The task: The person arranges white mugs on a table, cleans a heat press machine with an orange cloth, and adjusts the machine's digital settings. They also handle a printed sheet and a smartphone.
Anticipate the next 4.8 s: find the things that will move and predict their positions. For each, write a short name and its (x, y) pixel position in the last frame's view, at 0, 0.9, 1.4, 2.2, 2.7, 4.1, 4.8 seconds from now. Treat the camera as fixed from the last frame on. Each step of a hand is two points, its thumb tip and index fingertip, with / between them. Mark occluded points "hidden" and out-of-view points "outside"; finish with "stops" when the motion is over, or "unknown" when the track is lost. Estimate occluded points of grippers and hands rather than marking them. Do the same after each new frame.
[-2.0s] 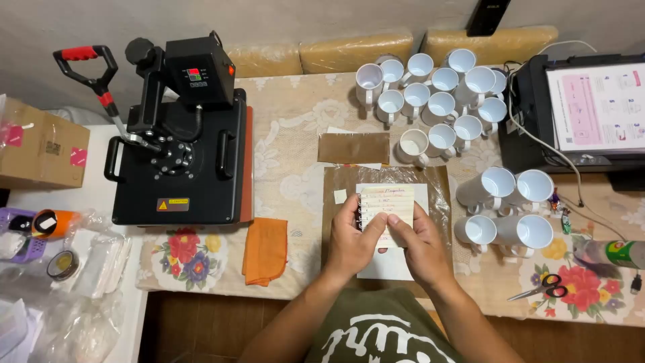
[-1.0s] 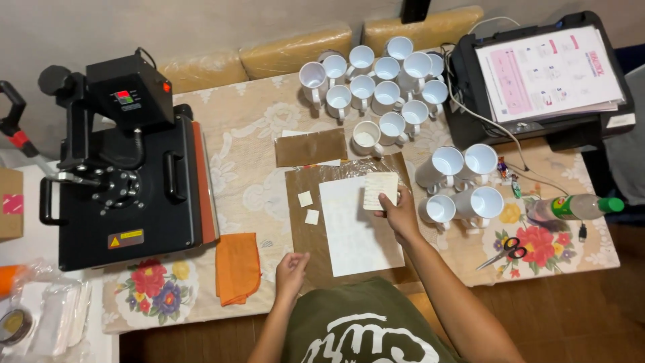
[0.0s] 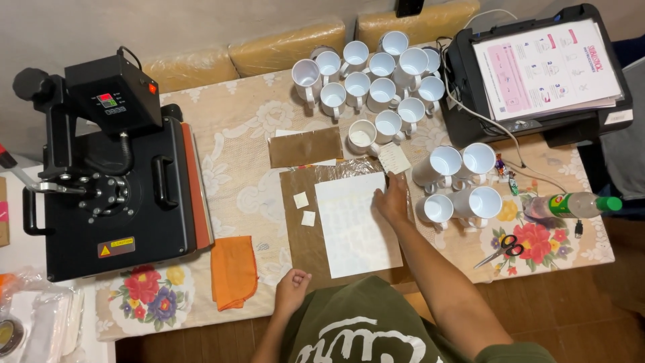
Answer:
left hand: (310, 274)/(307, 278) (318, 275)/(315, 278) (318, 278)/(315, 281) (325, 257)/(315, 252) (338, 241)/(324, 238) (301, 258)/(294, 240) (237, 282)/(225, 265)
right hand: (378, 189)/(389, 169) (386, 193)/(384, 180) (380, 186)/(380, 183) (377, 221)/(387, 211) (383, 218)/(392, 209) (325, 246)/(330, 230) (305, 231)/(305, 222)

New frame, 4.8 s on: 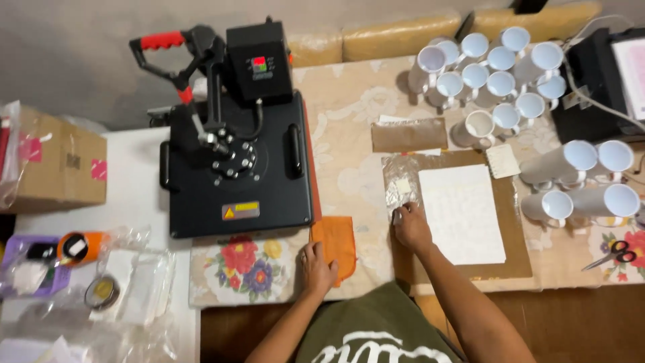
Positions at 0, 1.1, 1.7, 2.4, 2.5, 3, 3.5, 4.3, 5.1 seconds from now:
narrow brown sheet with white paper strips: (409, 135) (399, 136) (416, 152) (415, 219) (413, 220) (410, 221) (373, 163) (370, 136) (542, 167)
left hand: (336, 261)/(321, 244) (363, 243)/(355, 237) (398, 164)/(375, 134) (407, 206)/(406, 187) (407, 211)/(406, 192) (397, 220)/(405, 207) (372, 161)/(356, 153) (359, 140)/(359, 136) (508, 168)/(505, 162)
right hand: (398, 219)/(397, 210) (424, 144)/(431, 149) (435, 135)/(435, 126) (428, 171)/(431, 164) (431, 173)/(434, 168) (420, 205)/(419, 196) (460, 222)/(458, 216) (536, 226)/(528, 223) (556, 190)/(556, 174)

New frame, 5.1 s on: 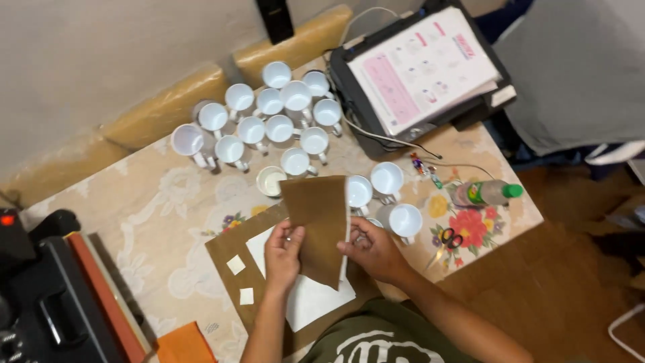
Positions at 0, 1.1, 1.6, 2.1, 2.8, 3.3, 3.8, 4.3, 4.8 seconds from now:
narrow brown sheet with white paper strips: (319, 228) (415, 195) stops
cream-white mug: (270, 182) (270, 182) (270, 182) (273, 184) (258, 171) (257, 164) (253, 157) stops
white mug: (295, 162) (295, 162) (295, 162) (295, 162) (295, 162) (295, 162) (296, 163) (254, 119) (264, 94)
left hand: (302, 228)/(299, 221) (344, 271)/(345, 267) (307, 239)/(311, 241) (303, 186)/(301, 189) (282, 185)/(289, 190) (286, 187)/(278, 189) (319, 163)/(322, 164) (266, 139)/(274, 148) (266, 112)/(269, 122)
right hand: (337, 248)/(342, 222) (427, 195)/(436, 184) (416, 191)/(414, 182) (320, 268)/(320, 269) (334, 263)/(331, 259) (339, 261)/(335, 259) (344, 262)/(341, 260) (348, 249)/(343, 247) (352, 253)/(348, 249)

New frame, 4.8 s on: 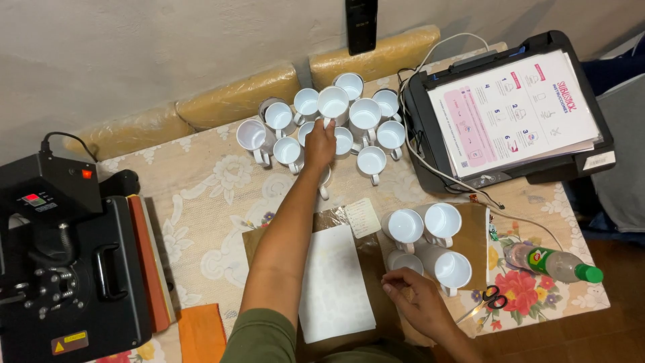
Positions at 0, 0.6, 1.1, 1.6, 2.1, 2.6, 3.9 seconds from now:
white mug: (371, 161) (371, 161) (372, 162) (380, 161) (393, 128) stops
left hand: (331, 121)/(330, 130) (336, 120)/(334, 131) (381, 176)/(372, 183) (384, 177)/(389, 181) (394, 145)/(400, 153) (395, 141)/(400, 156) (359, 146)/(359, 145)

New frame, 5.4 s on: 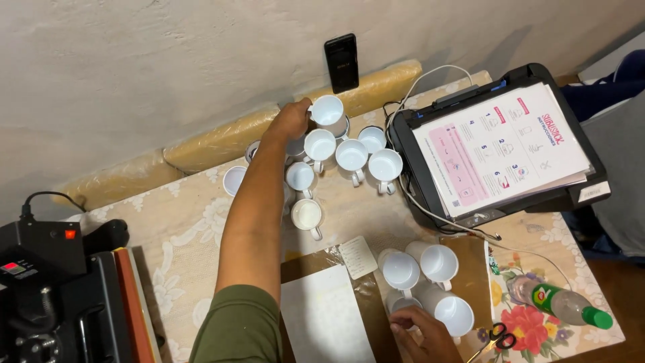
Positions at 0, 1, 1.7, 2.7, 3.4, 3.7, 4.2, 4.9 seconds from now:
cream-white mug: (306, 215) (306, 215) (306, 215) (306, 215) (308, 216) (322, 214) (358, 210) (389, 214)
white mug: (326, 113) (334, 111) (346, 115) (337, 120) stops
left hand: (305, 113)/(311, 111) (322, 102)/(312, 87) (340, 130)/(344, 102) (304, 182)/(296, 185) (324, 219)/(292, 212) (339, 220)/(309, 211) (374, 218)/(343, 210) (404, 228)/(378, 220)
right hand: (394, 327)/(391, 320) (382, 327)/(380, 320) (389, 327)/(386, 319) (386, 328)/(383, 321) (385, 347)/(381, 338) stops

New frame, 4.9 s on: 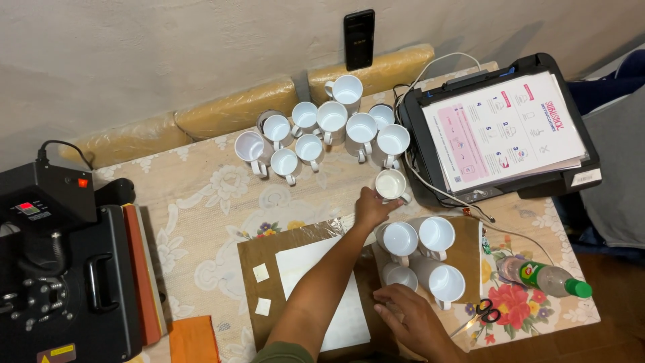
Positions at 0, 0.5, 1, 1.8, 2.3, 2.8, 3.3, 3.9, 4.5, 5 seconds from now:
white mug: (308, 148) (308, 148) (308, 148) (310, 148) (288, 112) (301, 104) stops
white mug: (284, 162) (284, 162) (284, 162) (284, 162) (284, 162) (284, 162) (284, 162) (284, 162) (304, 163) (391, 109)
left hand: (403, 201)/(378, 194) (397, 201)/(376, 193) (406, 199)/(380, 183) (322, 165)/(320, 168) (296, 137)/(296, 137) (297, 124)/(296, 120) (302, 126)/(293, 120) (269, 178)/(265, 174) (266, 172)/(262, 172) (272, 173)/(265, 172)
right hand: (378, 307)/(375, 296) (376, 309)/(374, 299) (376, 313)/(373, 300) (375, 314)/(371, 301) (373, 310)/(370, 296) (370, 298)/(365, 284) (338, 196)/(337, 181) (287, 182)/(290, 182) (327, 186)/(324, 184) (399, 137)/(393, 136)

